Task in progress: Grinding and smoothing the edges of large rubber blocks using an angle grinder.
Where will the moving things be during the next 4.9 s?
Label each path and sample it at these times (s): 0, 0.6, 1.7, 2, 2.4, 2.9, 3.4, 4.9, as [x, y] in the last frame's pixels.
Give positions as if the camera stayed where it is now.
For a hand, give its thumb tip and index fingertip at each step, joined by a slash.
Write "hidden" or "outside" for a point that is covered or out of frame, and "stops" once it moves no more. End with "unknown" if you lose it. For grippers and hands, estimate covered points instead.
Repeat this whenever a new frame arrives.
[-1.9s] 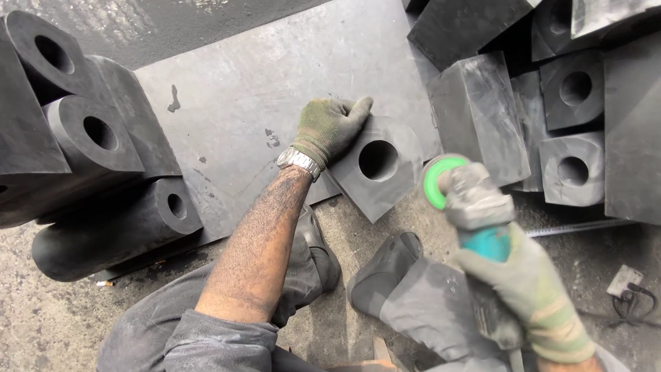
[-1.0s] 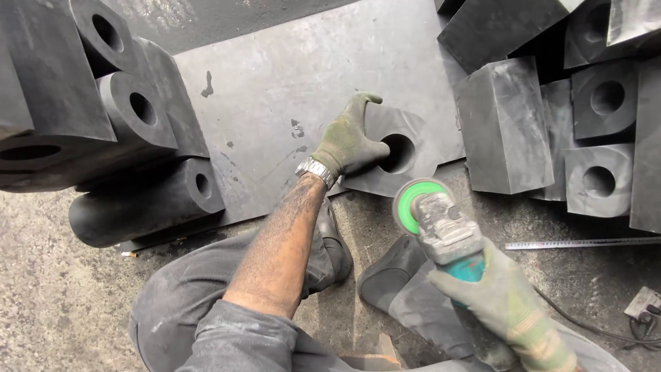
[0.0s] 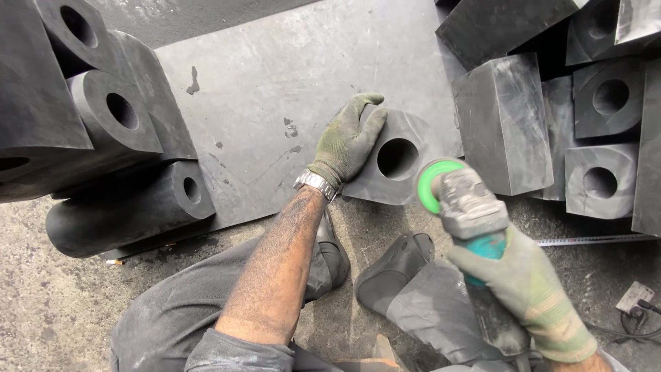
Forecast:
teal angle grinder with green disc: [481, 244] [464, 253] [461, 272] [477, 264] [489, 249] [475, 263] [453, 271] [531, 231]
left hand: [381, 109]/[377, 95] [380, 110]/[375, 95] [376, 105]/[379, 94] [376, 106]/[380, 95] [377, 105]/[380, 94] [377, 105]/[379, 93] [373, 105]/[376, 94] [379, 154]/[352, 105]
right hand: [450, 250]/[469, 231] [430, 258]/[444, 237] [427, 283]/[450, 250] [448, 277]/[458, 248] [456, 263]/[471, 237] [442, 278]/[453, 245] [427, 291]/[439, 256] [503, 234]/[510, 218]

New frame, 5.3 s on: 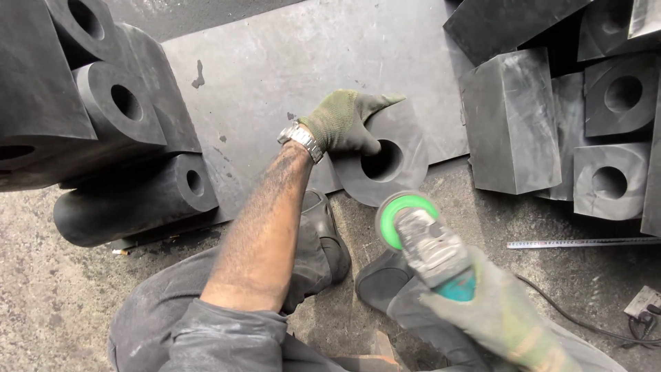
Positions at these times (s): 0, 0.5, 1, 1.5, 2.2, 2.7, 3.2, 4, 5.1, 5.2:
teal angle grinder with green disc: [451, 281] [463, 263] [470, 265] [478, 266] [437, 280] [444, 265] [457, 242] [433, 280] [450, 279] [436, 280]
left hand: [373, 147]/[401, 92] [383, 149]/[404, 98] [387, 150]/[400, 100] [390, 149]/[404, 97] [399, 120]/[394, 104] [391, 113]/[392, 106] [391, 113]/[391, 106] [391, 112]/[388, 106] [369, 159]/[370, 88] [368, 158]/[370, 87]
right hand: [420, 297]/[448, 257] [431, 274]/[452, 247] [437, 276]/[459, 248] [446, 280]/[464, 251] [417, 304]/[437, 257] [419, 288]/[431, 251] [416, 252]/[437, 230] [406, 298]/[430, 256] [422, 298]/[445, 255] [411, 301]/[433, 253]

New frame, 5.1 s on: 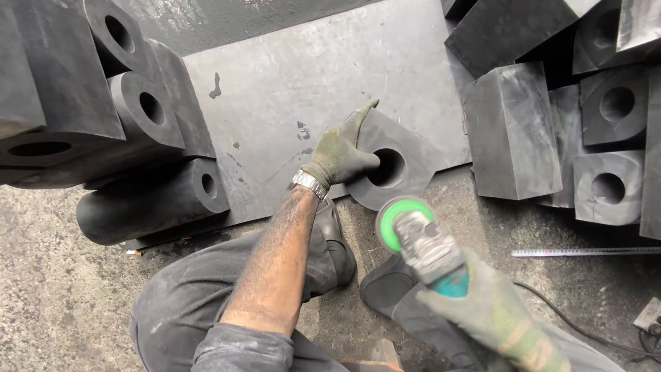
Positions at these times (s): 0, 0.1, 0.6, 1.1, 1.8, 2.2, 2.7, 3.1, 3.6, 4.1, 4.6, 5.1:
teal angle grinder with green disc: [445, 277] [432, 278] [437, 268] [428, 274] [472, 237] [462, 260] [474, 260] [445, 276] [441, 278] [533, 261] [463, 262] [438, 269]
left hand: [370, 162]/[371, 96] [369, 161]/[372, 95] [369, 162]/[381, 95] [367, 161]/[395, 100] [369, 163]/[400, 103] [370, 161]/[399, 100] [375, 156]/[403, 95] [377, 156]/[401, 101] [377, 155]/[399, 102] [394, 132]/[381, 120] [457, 318]/[455, 303] [439, 305]/[436, 303]
right hand: [418, 294]/[441, 255] [407, 297]/[430, 253] [413, 286]/[429, 254] [408, 295]/[424, 253] [436, 243]/[458, 224] [431, 276]/[448, 249] [442, 275]/[461, 251] [419, 293]/[438, 261] [414, 297]/[437, 260] [523, 261]/[510, 248] [446, 272]/[460, 261] [416, 278]/[437, 261]

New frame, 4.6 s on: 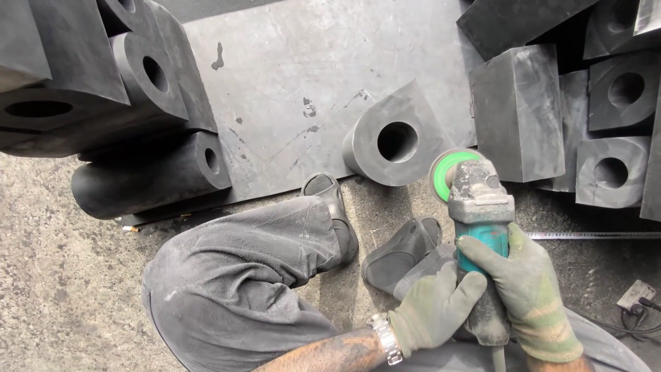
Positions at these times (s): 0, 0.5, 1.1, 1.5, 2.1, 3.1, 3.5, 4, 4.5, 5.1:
teal angle grinder with green disc: [481, 238] [455, 245] [472, 238] [462, 239] [442, 236] [538, 270] [574, 288] [582, 289] [525, 290] [473, 254]
black D-shaped rubber block: [393, 142] [393, 142] [393, 142] [393, 142] [393, 142] [393, 142] [393, 142] [395, 134] [336, 107] [384, 157]
left hand: [473, 291]/[470, 278] [457, 279]/[451, 279] [467, 277]/[454, 281] [460, 279]/[455, 281] [430, 257]/[427, 245] [467, 243]/[447, 241] [496, 192]/[488, 135] [438, 170]/[426, 120] [337, 50]/[308, 19] [344, 125]/[316, 122]
right hand: [466, 245]/[478, 236] [435, 251]/[455, 237] [457, 246]/[465, 238] [441, 243]/[453, 236] [423, 243]/[436, 227] [529, 288]/[518, 266] [561, 301]/[553, 276] [573, 306]/[555, 277] [533, 301]/[528, 279] [447, 279]/[460, 245]

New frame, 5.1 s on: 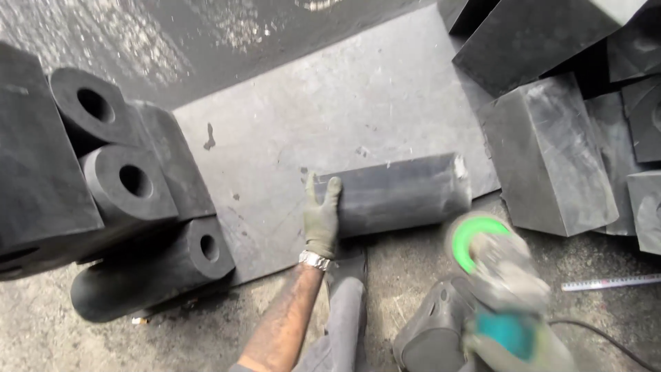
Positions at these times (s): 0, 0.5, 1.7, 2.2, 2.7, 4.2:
teal angle grinder with green disc: [506, 310] [357, 248] [376, 243] [341, 250] [458, 225] [530, 221]
black D-shaped rubber block: [393, 196] [416, 193] [411, 201] [415, 200] [404, 203] [403, 201]
left hand: [339, 179]/[313, 172] [365, 236]/[338, 204] [369, 247]/[322, 199] [367, 246]/[326, 204] [369, 251]/[316, 200] [325, 178]/[337, 184]
right hand: [477, 343]/[489, 296] [340, 269]/[356, 242] [351, 260]/[370, 244] [323, 265]/[343, 242] [439, 232]/[443, 227] [523, 237]/[516, 207]

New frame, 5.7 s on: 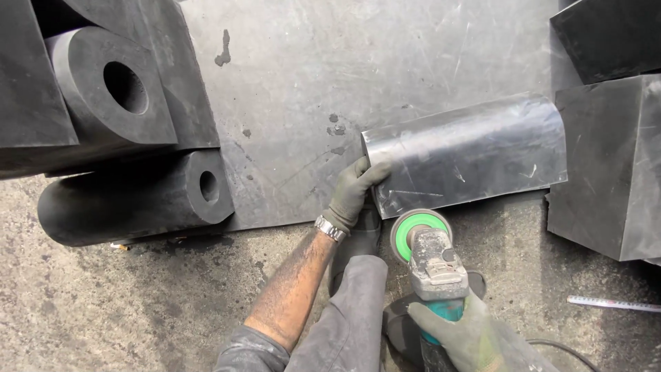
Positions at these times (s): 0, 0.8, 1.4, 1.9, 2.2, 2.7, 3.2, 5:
teal angle grinder with green disc: [439, 295] [500, 283] [500, 281] [500, 273] [577, 261] [580, 245] hidden hidden
black D-shaped rubber block: [467, 157] [482, 150] [540, 144] [588, 134] [589, 132] [492, 137] [492, 137] [527, 220]
left hand: [381, 162]/[387, 161] [388, 167]/[386, 171] [374, 163]/[377, 162] [372, 159]/[377, 157] [371, 159]/[376, 158] [316, 154]/[350, 155] [468, 149]/[474, 144] [505, 238]/[489, 210]
right hand: [410, 308]/[428, 290] [472, 284]/[474, 274] [472, 286]/[481, 272] [478, 273]/[486, 261] [554, 261]/[547, 252] [578, 253]/[564, 236] unknown

